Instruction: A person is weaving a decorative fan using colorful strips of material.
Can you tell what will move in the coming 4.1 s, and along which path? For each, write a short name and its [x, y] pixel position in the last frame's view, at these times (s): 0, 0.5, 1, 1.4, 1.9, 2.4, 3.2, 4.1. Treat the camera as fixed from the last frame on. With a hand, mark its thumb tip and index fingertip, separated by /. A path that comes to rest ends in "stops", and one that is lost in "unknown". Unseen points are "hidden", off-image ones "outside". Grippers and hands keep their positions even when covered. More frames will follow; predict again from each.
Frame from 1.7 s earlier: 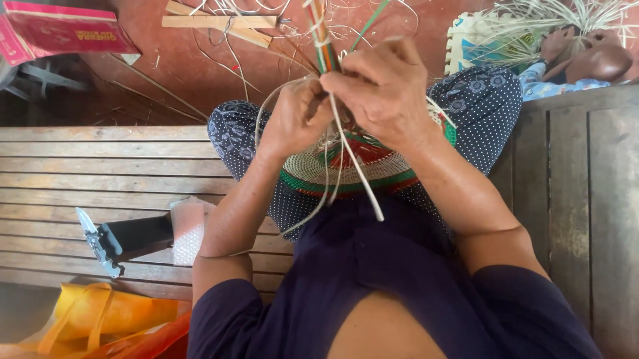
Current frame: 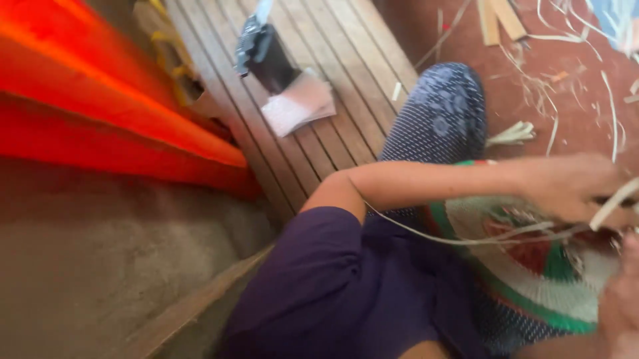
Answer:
woven fan with green and red rim: [544, 249] [566, 260] [545, 214] [445, 190] [436, 191] [436, 200] [418, 203] [400, 203]
left hand: [634, 222]/[613, 213] outside [600, 149]/[547, 145] [436, 124]/[452, 115] [405, 149]/[400, 157] [409, 162]/[421, 125] [362, 153]/[373, 147] [350, 167]/[352, 157]

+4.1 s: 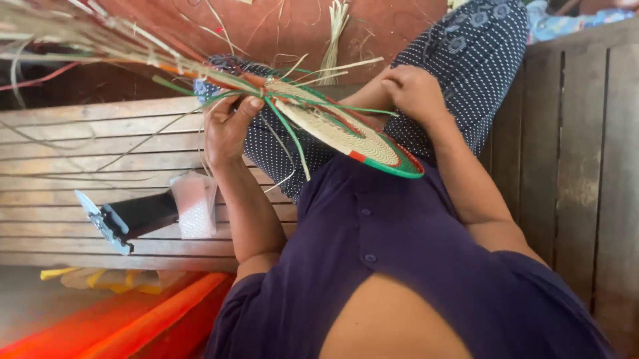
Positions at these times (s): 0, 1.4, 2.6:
woven fan with green and red rim: [324, 122] [340, 114] [337, 136]
left hand: [261, 98]/[263, 89] [286, 88]/[293, 91] [276, 96]/[278, 79]
right hand: [386, 82]/[383, 79] [363, 34]/[346, 26] [288, 117]/[300, 109]

